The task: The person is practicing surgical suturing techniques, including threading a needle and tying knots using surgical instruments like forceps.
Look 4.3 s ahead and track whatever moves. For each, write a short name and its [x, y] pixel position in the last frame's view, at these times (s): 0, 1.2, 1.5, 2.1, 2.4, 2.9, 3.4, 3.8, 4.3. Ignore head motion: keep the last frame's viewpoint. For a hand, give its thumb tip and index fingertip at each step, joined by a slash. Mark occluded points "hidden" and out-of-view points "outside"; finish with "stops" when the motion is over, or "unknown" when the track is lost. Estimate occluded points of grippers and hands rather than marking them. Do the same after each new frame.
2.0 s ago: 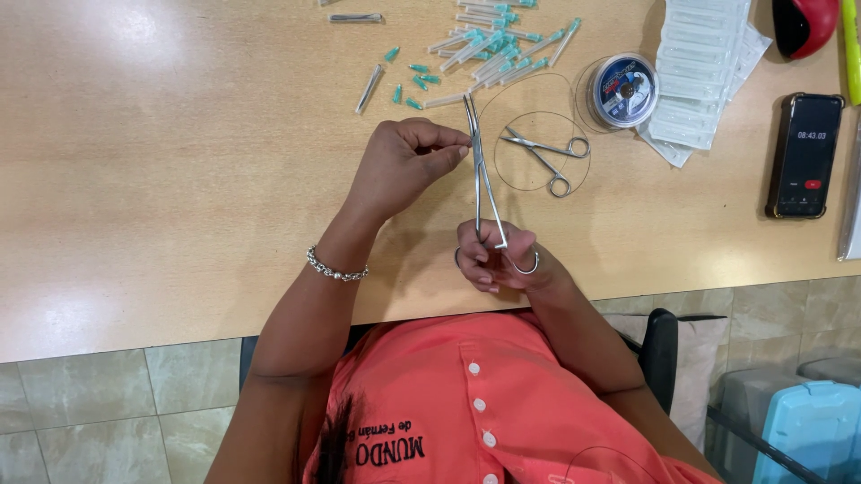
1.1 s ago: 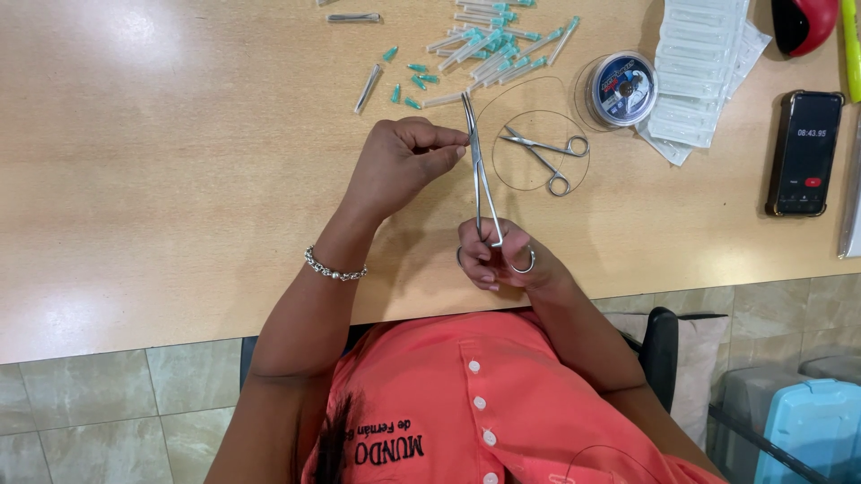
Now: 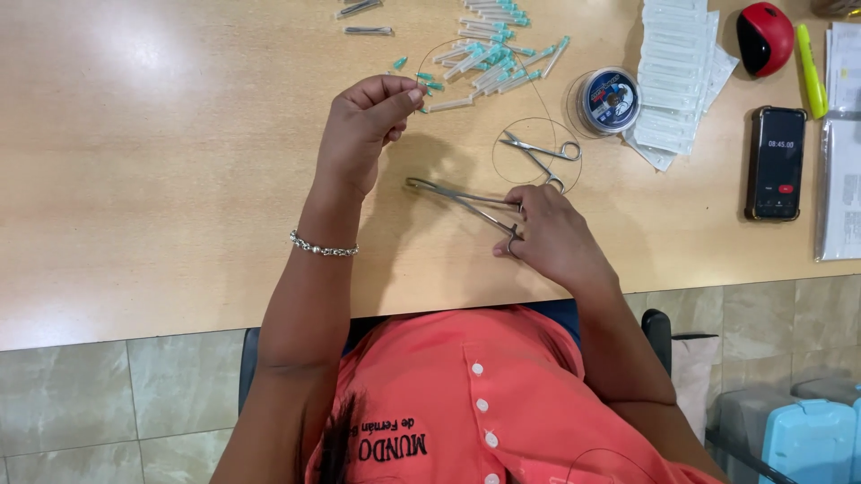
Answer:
black suture thread with needle: [518, 94] [527, 109] [527, 114] [464, 134] [467, 137] [473, 133] [468, 130] [452, 120] [459, 118]
left hand: [420, 96]/[422, 95] [430, 109]/[432, 101] [434, 116]/[433, 107] [454, 146]/[453, 141] [458, 153]/[459, 147] [461, 151]/[467, 144] [463, 151]/[467, 143] [444, 117]/[443, 98] [447, 123]/[451, 102]

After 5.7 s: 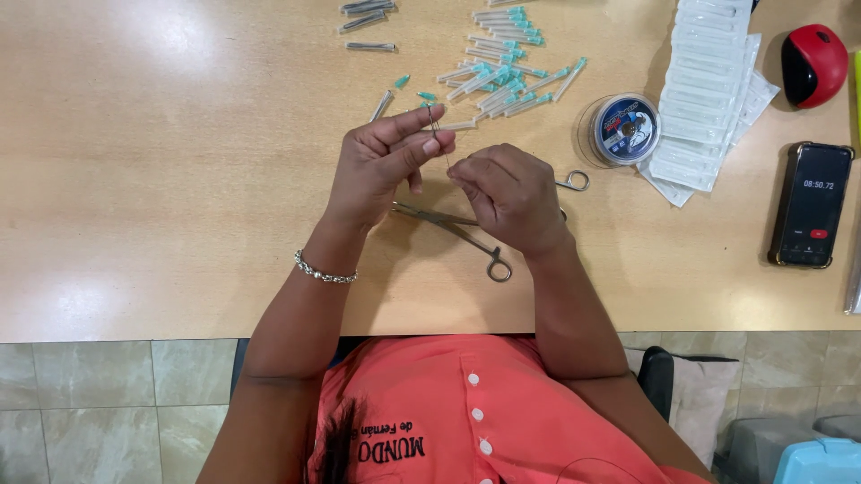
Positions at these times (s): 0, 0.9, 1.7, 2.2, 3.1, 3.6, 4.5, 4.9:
black suture thread with needle: [436, 132] [460, 156] [461, 157] [452, 151] [465, 144] [460, 139] [452, 171] [453, 170]
left hand: [439, 149]/[443, 113] [455, 170]/[463, 163] [454, 167]/[467, 142] [453, 175]/[459, 144] [454, 159]/[474, 141] [451, 157]/[463, 136] [455, 197]/[456, 166] [457, 197]/[458, 168]
right hand: [451, 168]/[456, 172] [466, 160]/[466, 166] [472, 156]/[473, 162] [463, 155]/[466, 156] [471, 148]/[471, 156] [473, 152]/[471, 154] [457, 194]/[469, 133] [453, 186]/[466, 142]

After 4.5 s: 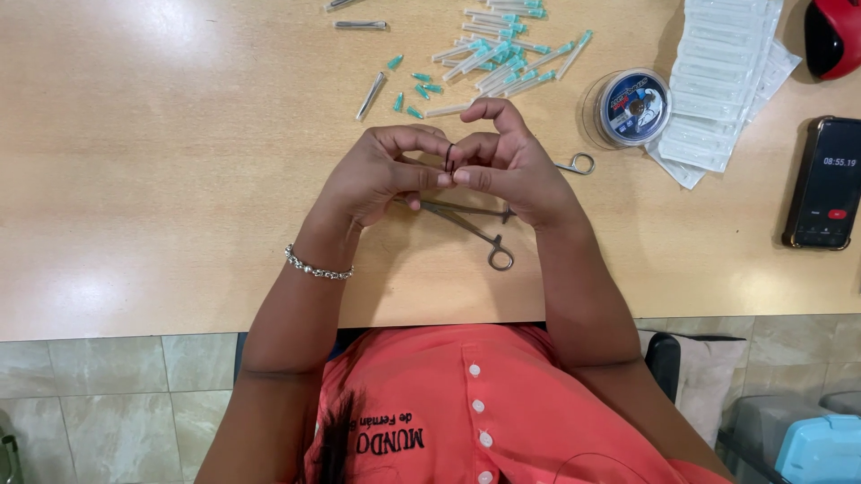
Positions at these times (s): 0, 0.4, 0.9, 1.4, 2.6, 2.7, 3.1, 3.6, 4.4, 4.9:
left hand: [453, 186]/[453, 154] [455, 187]/[456, 156] [451, 183]/[454, 150] [448, 177]/[431, 105] [455, 159]/[449, 121] [452, 152]/[450, 123] [444, 146]/[451, 118] [435, 161]/[436, 108] [434, 158]/[422, 113] [430, 165]/[430, 121]
right hand: [455, 183]/[466, 118] [451, 174]/[464, 128] [450, 169]/[469, 132] [449, 167]/[456, 121] [464, 142]/[464, 144] [464, 143]/[465, 145] [464, 139]/[464, 143] [438, 163]/[428, 136] [444, 165]/[437, 145] [450, 164]/[445, 160]

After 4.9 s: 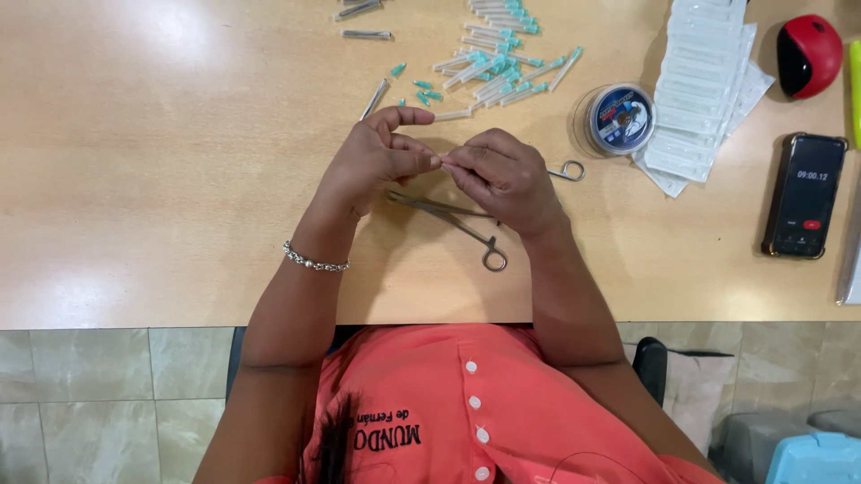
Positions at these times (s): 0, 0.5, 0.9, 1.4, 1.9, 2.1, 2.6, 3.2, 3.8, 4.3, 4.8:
black suture thread with needle: [443, 160] [521, 118] [507, 124] [474, 135] [471, 139] [471, 143] [475, 140] [469, 143] [460, 149] stops
clear plastic needle cap: [452, 116] [466, 113] [462, 122] [461, 137] [461, 141] [462, 145] [457, 143] [454, 145] [429, 148] stops
left hand: [429, 165]/[430, 123] [451, 118]/[452, 111] [453, 121]/[457, 116] [457, 136]/[472, 131] [458, 139]/[467, 133] [457, 144]/[463, 139] [452, 140]/[460, 137] [458, 140]/[465, 132] [452, 148]/[451, 149] [451, 150]/[452, 150] [454, 155]/[454, 154]
right hand: [448, 163]/[444, 159] [530, 117]/[529, 114] [517, 122]/[519, 120] [489, 134]/[492, 137] [481, 134]/[483, 134] [476, 142]/[481, 136] [469, 150]/[482, 111] [473, 133]/[474, 126] [456, 161]/[463, 134] [457, 168]/[466, 134] [460, 164]/[469, 145]

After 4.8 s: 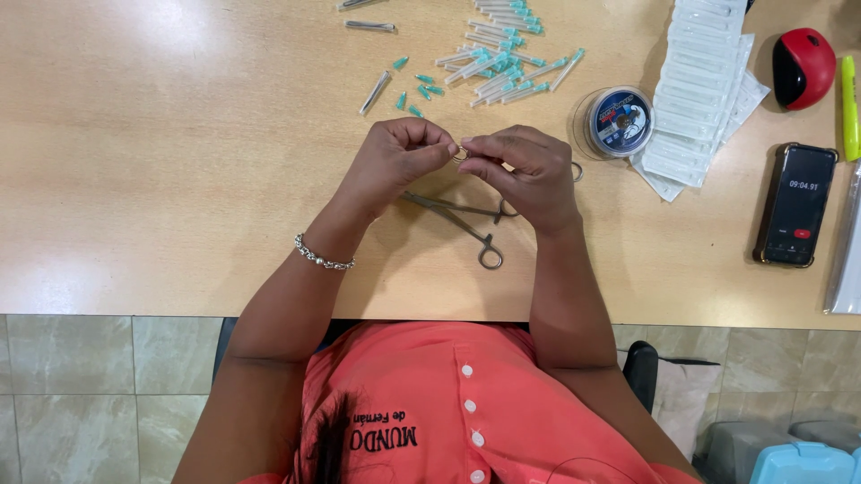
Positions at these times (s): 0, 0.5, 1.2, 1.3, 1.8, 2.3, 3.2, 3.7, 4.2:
black suture thread with needle: [460, 152] [461, 157] [463, 157] [464, 156] [463, 151] [467, 133] [464, 132] [460, 131] hidden
clear plastic needle cap: [430, 145] hidden hidden hidden hidden [459, 139] [458, 137] [456, 134] hidden
left hand: [452, 152]/[452, 151] [455, 159]/[457, 157] [457, 159]/[457, 158] [460, 160]/[460, 159] [457, 144]/[465, 150] [456, 144]/[465, 141] [457, 142]/[463, 138] [454, 139]/[462, 133] [384, 68]/[390, 64]
right hand: [457, 161]/[467, 142] [456, 160]/[464, 147] [457, 161]/[465, 147] [457, 161]/[466, 149] [458, 154]/[467, 142] [469, 135]/[486, 123] [464, 135]/[474, 115] [463, 133]/[471, 122] [486, 127]/[488, 126]

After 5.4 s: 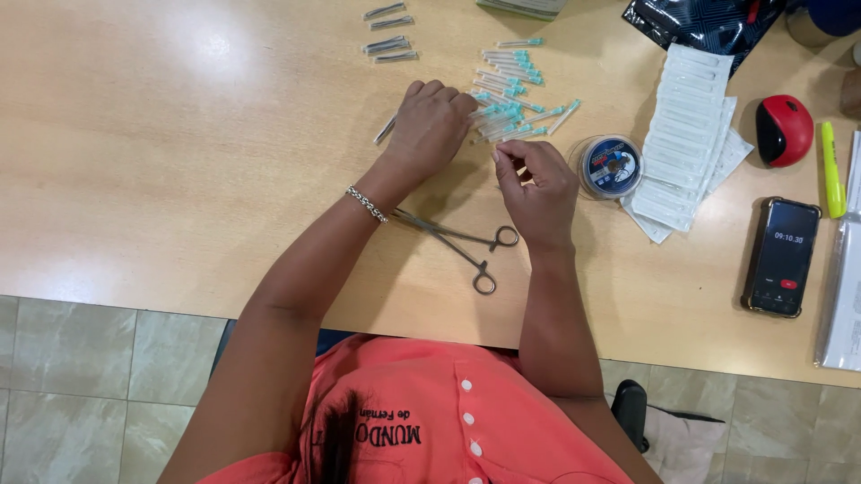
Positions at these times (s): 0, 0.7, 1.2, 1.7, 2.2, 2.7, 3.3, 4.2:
hypodermic needle with teal hub: hidden [474, 164] [475, 182] [472, 189] [496, 182] [480, 163] [472, 165] hidden
clear plastic needle cap: hidden [465, 166] [467, 184] [461, 191] [443, 166] [447, 166] [448, 165] hidden
left hand: [465, 117]/[469, 110] [458, 173]/[465, 169] [455, 185]/[457, 191] [460, 188]/[460, 202] [441, 168]/[441, 165] [446, 167]/[450, 162] [450, 167]/[453, 163] [486, 176]/[467, 183]
right hand: [500, 151]/[499, 151] [480, 161]/[480, 168] [482, 165]/[489, 187] [480, 169]/[494, 194] [496, 171]/[503, 170] [497, 158]/[499, 156] [485, 163]/[487, 162] [196, 466]/[194, 414]

